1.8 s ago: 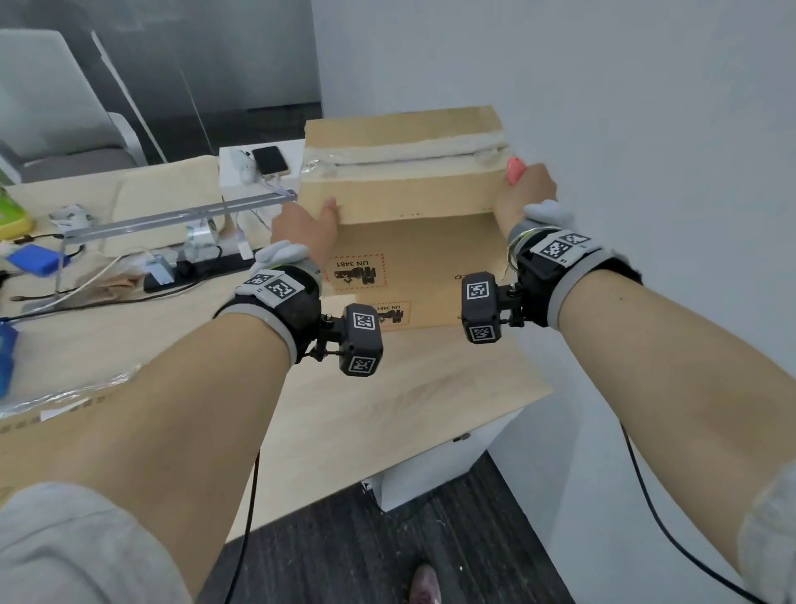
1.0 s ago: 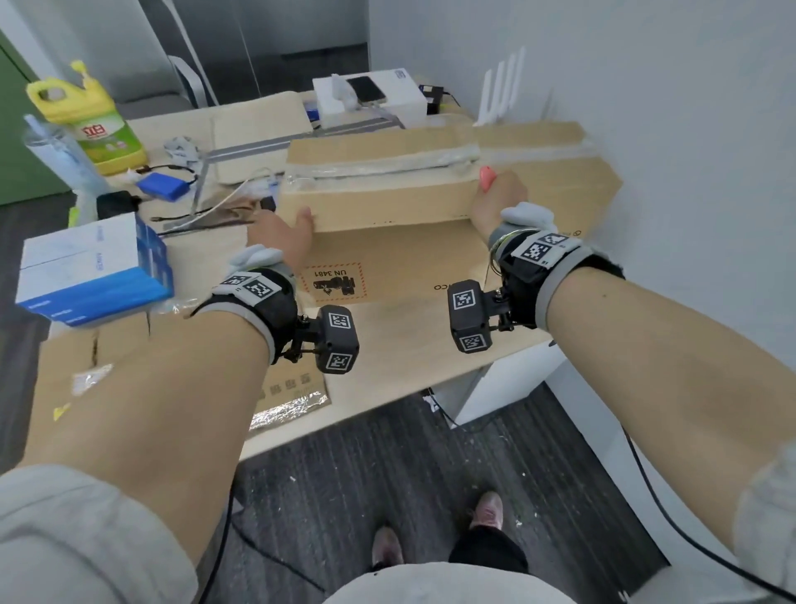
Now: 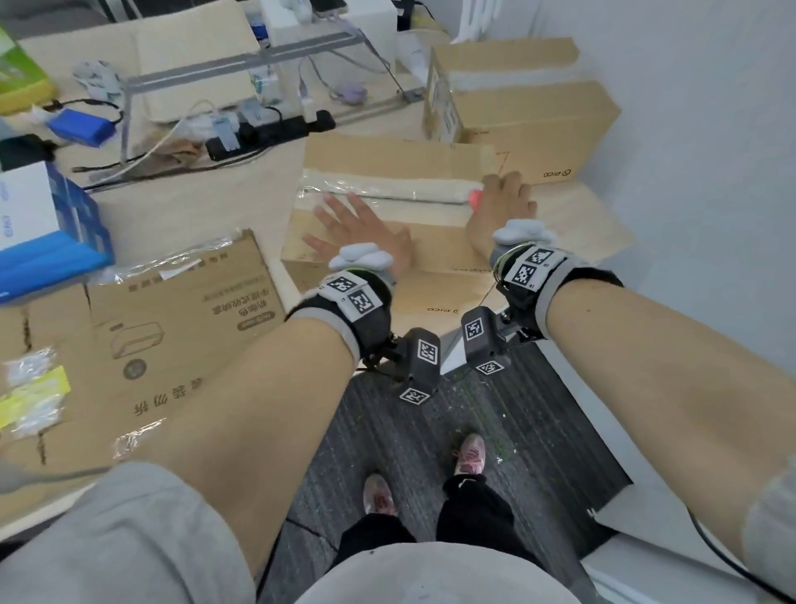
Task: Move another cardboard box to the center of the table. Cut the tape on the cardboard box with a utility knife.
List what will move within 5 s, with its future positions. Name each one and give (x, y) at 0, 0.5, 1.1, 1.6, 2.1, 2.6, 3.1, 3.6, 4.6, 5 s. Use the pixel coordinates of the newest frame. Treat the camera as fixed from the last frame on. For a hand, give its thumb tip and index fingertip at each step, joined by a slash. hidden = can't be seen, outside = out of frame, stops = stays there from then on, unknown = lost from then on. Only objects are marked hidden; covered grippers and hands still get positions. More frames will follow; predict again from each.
taped brown cardboard box: (392, 218) (391, 211) (374, 214) (374, 206) (378, 209) (380, 207) (376, 211) stops
small pink utility knife: (475, 199) (449, 216) (432, 169) (409, 122) (384, 130) (352, 124) (334, 131) (326, 139) (323, 145) (327, 149)
left hand: (402, 226)/(346, 194) (410, 229)/(369, 200) (376, 227)/(354, 184) (369, 212)/(338, 182) (366, 196)/(330, 168) (339, 176)/(317, 143) (340, 175)/(324, 150) (338, 177)/(322, 157) stops
right hand: (483, 196)/(490, 188) (452, 214)/(455, 206) (423, 168)/(440, 192) (393, 131)/(398, 122) (381, 132)/(381, 124) (348, 123)/(349, 138) (327, 131)/(331, 129) (319, 137)/(328, 135) (327, 149)/(329, 138) (330, 152)/(333, 144)

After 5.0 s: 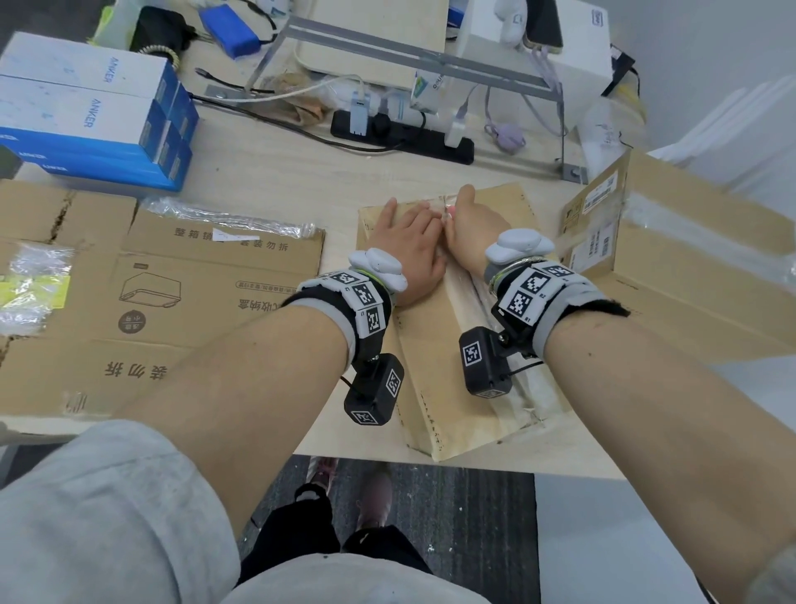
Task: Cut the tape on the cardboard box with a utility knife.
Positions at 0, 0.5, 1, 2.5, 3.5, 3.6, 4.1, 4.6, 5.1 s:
small pink utility knife: (450, 209) (452, 212) hidden (485, 232) (451, 201) (450, 202) (449, 212) (454, 222) (457, 235)
left hand: (439, 250)/(435, 220) (443, 244)/(434, 230) (445, 240)/(436, 231) (441, 251)/(442, 215) (441, 245)/(438, 215) (440, 246)/(438, 216) (439, 241)/(437, 216) (443, 234)/(437, 218) (442, 243)/(437, 217)
right hand: (451, 217)/(460, 206) (456, 224)/(467, 209) (460, 229)/(467, 219) (476, 228)/(488, 233) (450, 206)/(462, 199) (449, 208)/(461, 203) (455, 218)/(465, 210) (455, 228)/(468, 217) (464, 240)/(472, 231)

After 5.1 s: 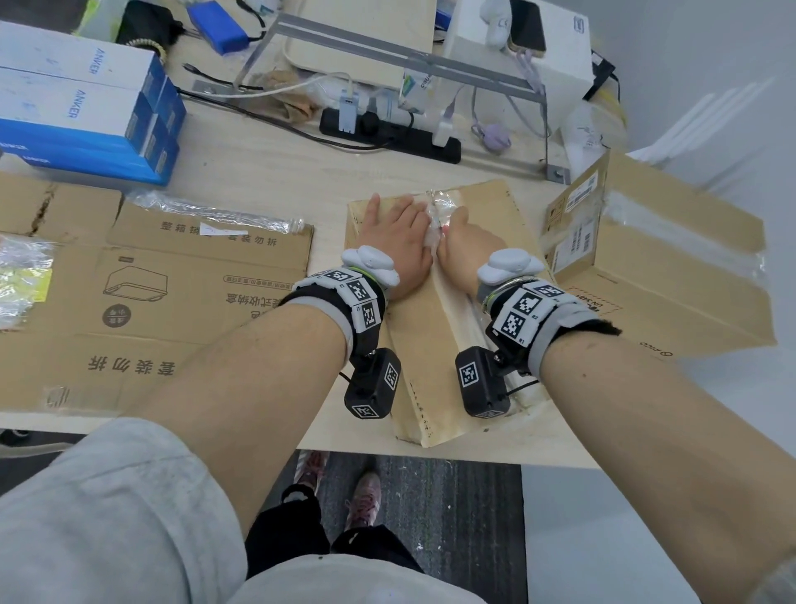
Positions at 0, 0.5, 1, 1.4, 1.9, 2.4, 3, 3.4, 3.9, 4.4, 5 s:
small pink utility knife: (444, 230) (444, 239) (453, 240) (447, 202) (437, 200) (439, 213) (447, 234) (458, 247) (451, 241) (447, 239) (451, 249)
left hand: (429, 237)/(424, 212) (425, 240)/(423, 209) (427, 239)/(431, 212) (426, 239)/(423, 215) (423, 235)/(422, 214) (426, 229)/(421, 218) (423, 241)/(421, 212) (423, 242)/(421, 211) (446, 279)/(440, 243) stops
right hand: (450, 235)/(459, 226) (455, 244)/(459, 236) (455, 244)/(463, 241) (442, 198)/(456, 199) (439, 209)/(447, 199) (448, 216)/(452, 209) (451, 239)/(458, 231) (455, 245)/(467, 249) (452, 242)/(464, 235) (455, 247)/(462, 232) (459, 252)/(466, 248)

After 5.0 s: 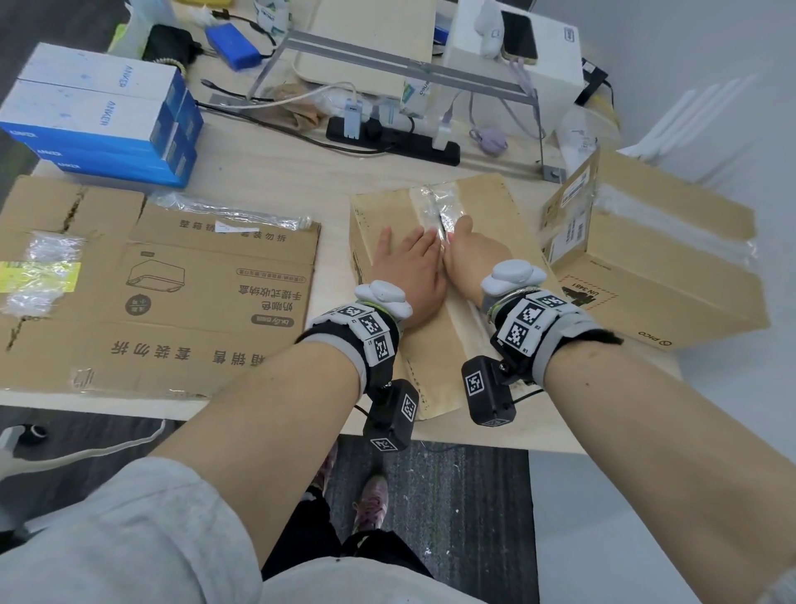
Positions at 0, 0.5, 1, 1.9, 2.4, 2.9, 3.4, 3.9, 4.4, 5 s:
taped brown cardboard box: (451, 284) (452, 284) (453, 283) (458, 281) (457, 282) (458, 283) (458, 283) (461, 282) (465, 286) (471, 291)
small pink utility knife: (449, 238) (452, 242) (453, 248) (463, 260) (462, 262) (463, 272) (464, 279) (468, 282) (473, 293) (478, 300)
left hand: (441, 262)/(438, 234) (443, 273)/(438, 242) (443, 275)/(437, 242) (450, 288)/(437, 284) (454, 297)/(441, 284) (458, 300)/(442, 272) (449, 300)/(441, 270) (459, 312)/(452, 279) (458, 314)/(450, 280) (475, 330)/(460, 295)
right hand: (456, 240)/(463, 237) (455, 245)/(464, 236) (458, 252)/(464, 243) (463, 262)/(471, 257) (468, 268)/(473, 259) (474, 280)/(478, 268) (475, 285)/(479, 273) (477, 289)/(481, 278) (481, 300)/(486, 285) (478, 300)/(488, 298)

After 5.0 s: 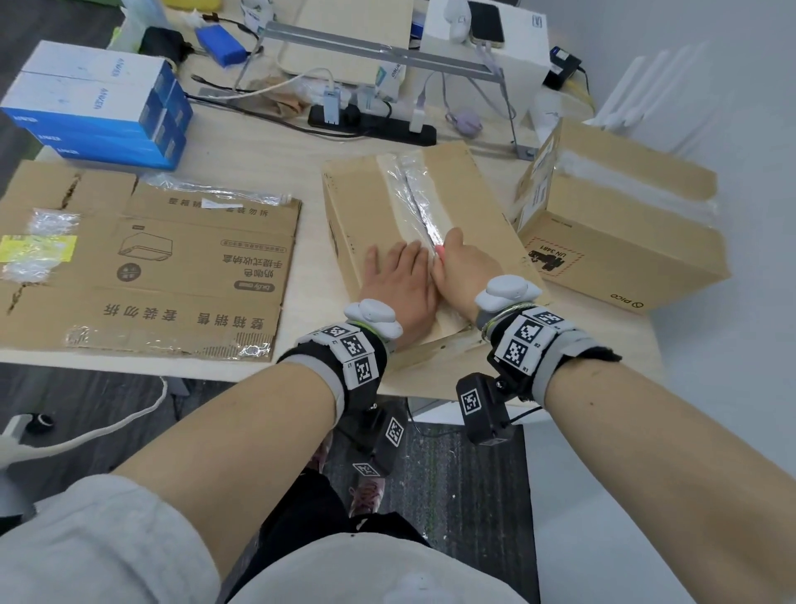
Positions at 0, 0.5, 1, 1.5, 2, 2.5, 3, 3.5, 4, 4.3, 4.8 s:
taped brown cardboard box: (430, 239) (430, 240) (432, 239) (426, 245) (422, 244) (423, 244) (425, 245) (426, 248) (425, 251) stops
small pink utility knife: (439, 250) (440, 258) (446, 263) (454, 273) (456, 279) (458, 286) (461, 288) (468, 292) (465, 296) (468, 304) (473, 313)
left hand: (433, 273)/(422, 247) (432, 282)/(421, 248) (436, 284)/(422, 246) (437, 285)/(425, 250) (444, 306)/(431, 268) (444, 309)/(432, 271) (463, 330)/(446, 284) (432, 336)/(450, 333) (438, 337)/(460, 343) (441, 338)/(462, 344) (447, 341)/(463, 344)
right hand: (438, 249)/(449, 249) (448, 262)/(454, 249) (454, 274)/(460, 259) (449, 271)/(465, 267) (452, 277)/(468, 272) (457, 285)/(473, 284) (465, 293)/(477, 285) (464, 293)/(477, 291) (472, 307)/(479, 293) (473, 314)/(480, 301) (477, 320)/(486, 312)

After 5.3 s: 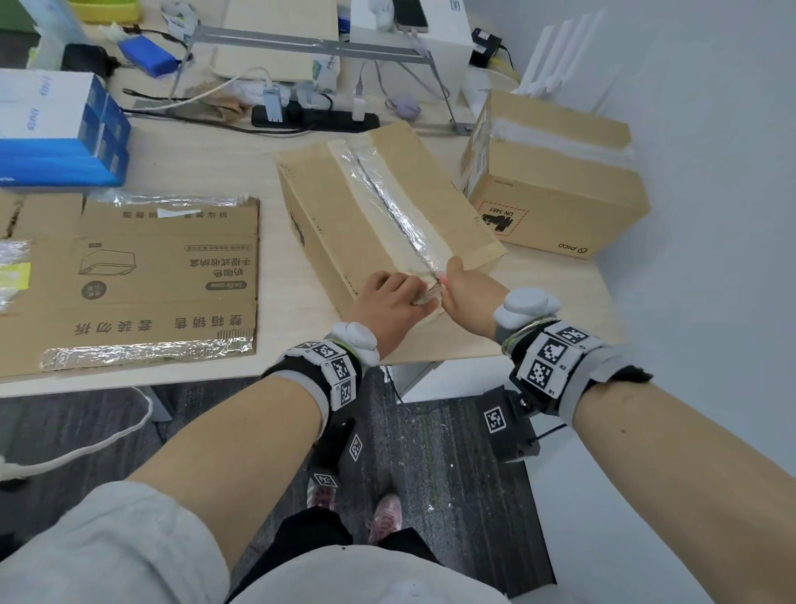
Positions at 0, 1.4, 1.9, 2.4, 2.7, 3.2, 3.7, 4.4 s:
small pink utility knife: (443, 283) (425, 257) (433, 267) (442, 280) (444, 286) (457, 269) (405, 178) (350, 139)
left hand: (411, 307)/(432, 306) (401, 304)/(410, 291) (406, 307)/(409, 295) (403, 307)/(409, 294) (404, 306)/(415, 288) (416, 297)/(410, 288) (353, 210)/(349, 195) (348, 175)/(341, 149)
right hand: (449, 286)/(454, 277) (430, 259)/(433, 254) (439, 273)/(440, 266) (446, 283)/(451, 279) (446, 290)/(453, 286) (451, 269)/(464, 271) (394, 175)/(404, 182) (346, 137)/(355, 134)

